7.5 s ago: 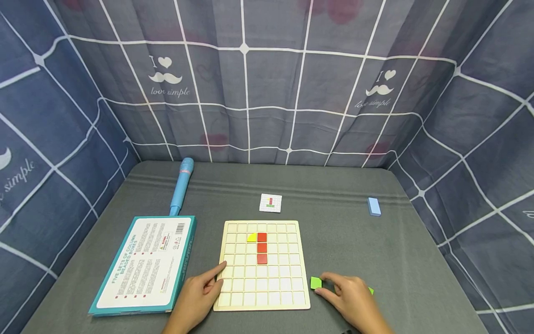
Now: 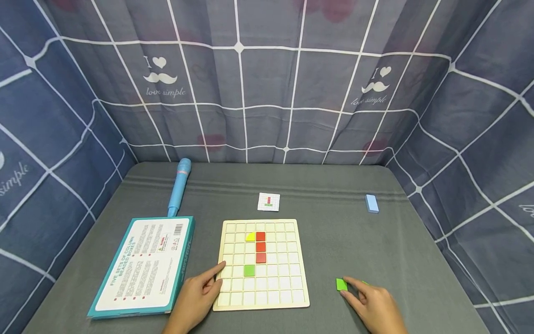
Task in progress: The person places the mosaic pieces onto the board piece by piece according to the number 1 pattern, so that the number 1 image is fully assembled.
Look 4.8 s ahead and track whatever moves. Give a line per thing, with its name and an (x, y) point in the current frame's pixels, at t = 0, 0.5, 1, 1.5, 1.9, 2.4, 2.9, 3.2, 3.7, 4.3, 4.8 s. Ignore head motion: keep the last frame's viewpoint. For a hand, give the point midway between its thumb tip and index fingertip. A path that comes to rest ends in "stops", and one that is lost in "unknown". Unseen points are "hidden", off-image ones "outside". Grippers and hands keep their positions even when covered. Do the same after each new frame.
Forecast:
green square mosaic tile: (341, 284) (341, 285) (338, 284) (327, 283) (312, 280) (299, 278) (281, 278) (271, 277) (263, 274) (260, 270) (260, 269)
right hand: (341, 290) (341, 290) (337, 291) (325, 290) (311, 287) (297, 285) (278, 284) (269, 283) (260, 280) (256, 275) (257, 274)

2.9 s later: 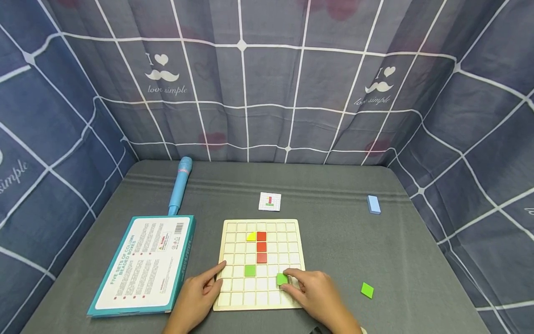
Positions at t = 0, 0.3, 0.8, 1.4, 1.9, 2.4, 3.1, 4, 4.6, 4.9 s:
green square mosaic tile: (282, 278) (272, 278) (264, 275) (261, 270) stops
right hand: (279, 284) (270, 284) (261, 281) (257, 275) (257, 274) (258, 274) (259, 274) (294, 281) (348, 290) (362, 294)

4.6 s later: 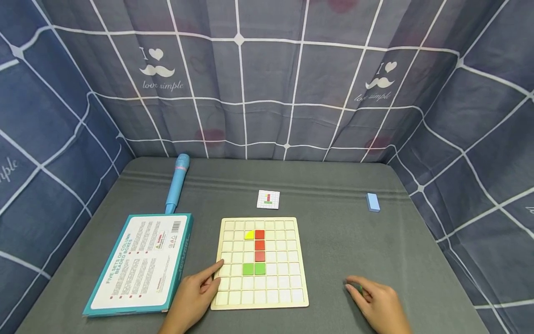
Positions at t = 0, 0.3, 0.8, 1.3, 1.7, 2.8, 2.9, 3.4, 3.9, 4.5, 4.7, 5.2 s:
green square mosaic tile: (366, 289) (366, 289) (366, 289) (366, 288) (366, 288) (350, 286) (343, 283) (318, 276) (302, 273) (286, 271) (281, 269) (271, 268)
right hand: (346, 289) (361, 293) (374, 292) (371, 297) (371, 297) (354, 294) (347, 292) (321, 285) (304, 280) (287, 275) (282, 274) (273, 273)

